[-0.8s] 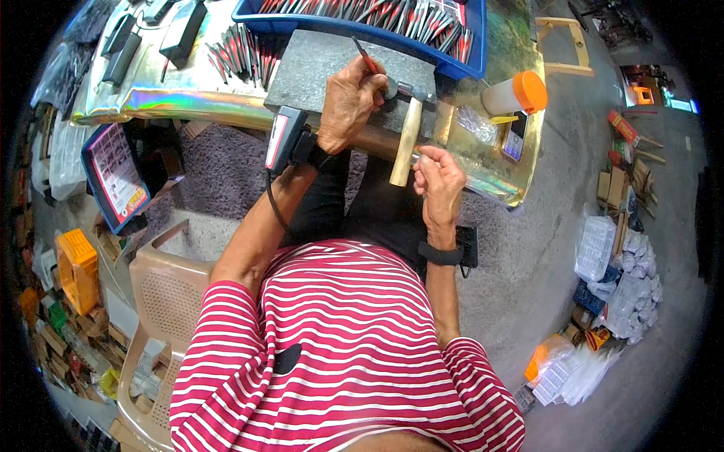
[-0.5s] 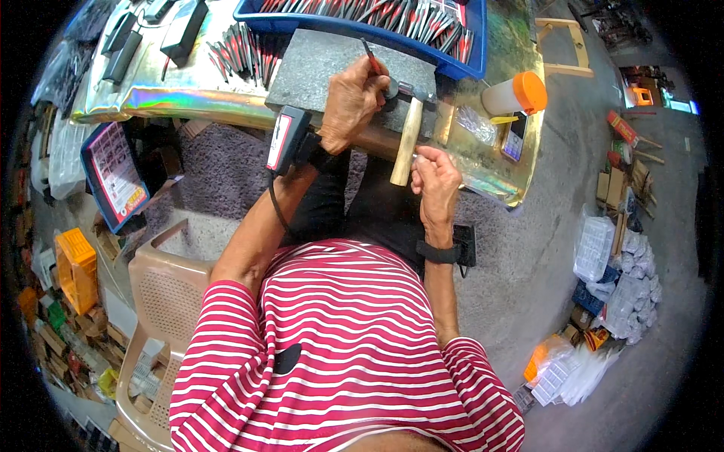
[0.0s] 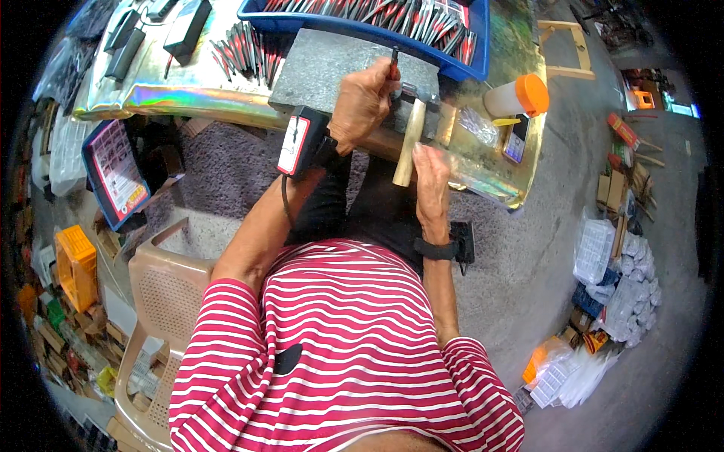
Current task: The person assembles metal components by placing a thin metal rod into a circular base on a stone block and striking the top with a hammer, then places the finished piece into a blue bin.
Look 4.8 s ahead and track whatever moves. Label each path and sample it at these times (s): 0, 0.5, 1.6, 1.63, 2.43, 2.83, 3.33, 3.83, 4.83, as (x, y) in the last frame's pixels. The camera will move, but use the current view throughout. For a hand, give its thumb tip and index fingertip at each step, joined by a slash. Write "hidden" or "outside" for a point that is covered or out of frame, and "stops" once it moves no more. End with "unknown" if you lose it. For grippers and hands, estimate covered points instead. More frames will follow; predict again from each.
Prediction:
wooden-handled hammer: (414, 127) (415, 126) (478, 98) (483, 97) (471, 113) (467, 128) (421, 130) stops
thin red and black metal rod: (394, 64) (404, 76) (416, 79) (414, 80) (417, 81) (415, 81) (388, 32) hidden hidden
left hand: (393, 83)/(394, 78) (393, 95)/(397, 83) (399, 93)/(404, 85) (399, 94)/(404, 85) (406, 90)/(405, 83) (402, 92)/(403, 85) (391, 46)/(390, 41) outside (238, 92)/(240, 85)
right hand: (420, 146)/(411, 154) (410, 141)/(400, 143) (481, 140)/(487, 127) (492, 138)/(498, 126) (493, 144)/(493, 142) (457, 148)/(448, 157) (420, 142)/(407, 152) (417, 147)/(403, 157) (429, 138)/(410, 147)

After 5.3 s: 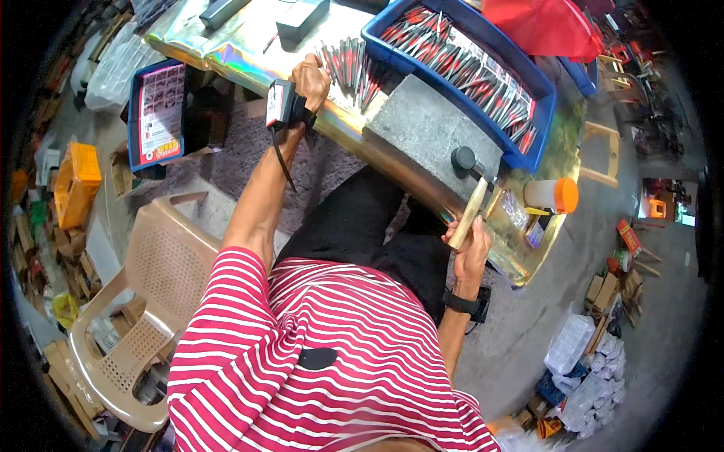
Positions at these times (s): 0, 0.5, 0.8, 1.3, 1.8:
left hand: (330, 69)/(320, 64) (319, 71)/(314, 66) (315, 73)/(309, 68) (305, 68)/(304, 73) (309, 73)/(309, 72)
right hand: (483, 218)/(463, 216) (486, 228)/(475, 225) (492, 226)/(483, 224) (497, 222)/(495, 219) (498, 211)/(497, 207)

